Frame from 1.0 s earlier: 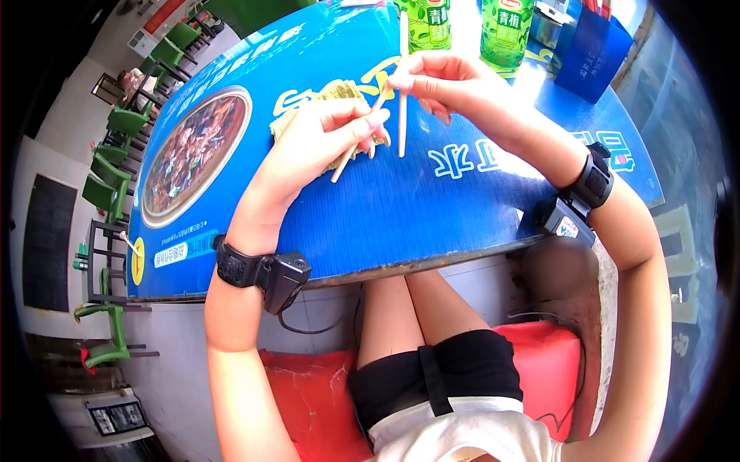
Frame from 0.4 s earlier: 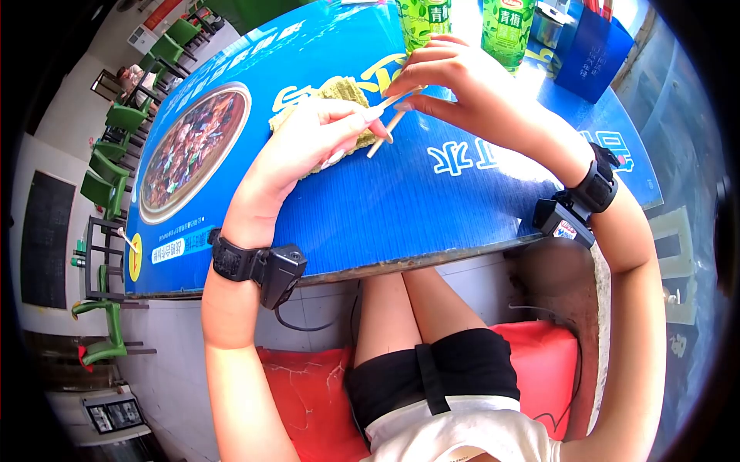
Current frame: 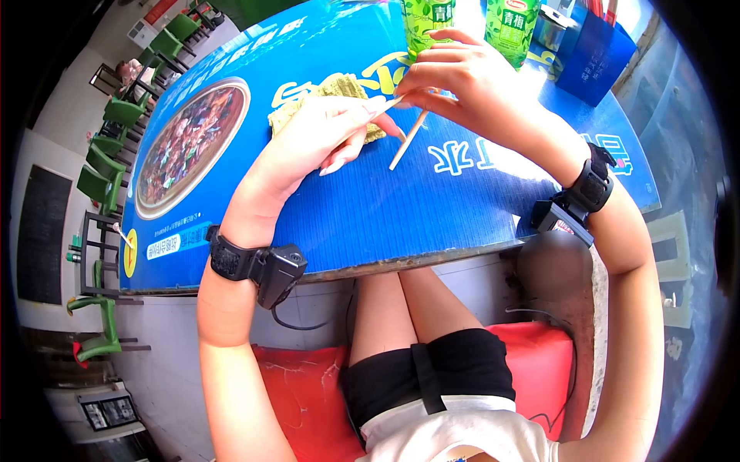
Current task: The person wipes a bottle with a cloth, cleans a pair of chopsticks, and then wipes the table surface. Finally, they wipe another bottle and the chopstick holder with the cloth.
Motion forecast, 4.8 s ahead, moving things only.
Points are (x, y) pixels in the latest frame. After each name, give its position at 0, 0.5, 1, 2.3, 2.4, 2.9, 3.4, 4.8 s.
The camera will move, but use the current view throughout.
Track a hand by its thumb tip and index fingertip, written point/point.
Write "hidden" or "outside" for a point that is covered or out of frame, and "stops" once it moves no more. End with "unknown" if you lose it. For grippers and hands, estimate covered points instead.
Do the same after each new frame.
pair of wooden chopsticks: (399, 115) (395, 108) (380, 78) (63, 286) (128, 377) (173, 424) (216, 342) hidden
yellow-green cloth: (330, 102) (330, 102) (330, 102) (592, 198) (506, 201) (208, 272) (595, 196) (369, 311)
left hand: (377, 105)/(391, 137) (380, 89)/(391, 128) (361, 77)/(365, 103) (82, 316)/(99, 303) (150, 408)/(177, 404) (187, 439)/(209, 444) (224, 365)/(242, 370) (220, 246)/(218, 241)
right hand: (409, 101)/(408, 89) (411, 86)/(412, 67) (411, 86)/(386, 38) (583, 210)/(584, 179) (481, 204)/(480, 166) (198, 286)/(185, 258) (577, 189)/(581, 166) (373, 315)/(376, 311)

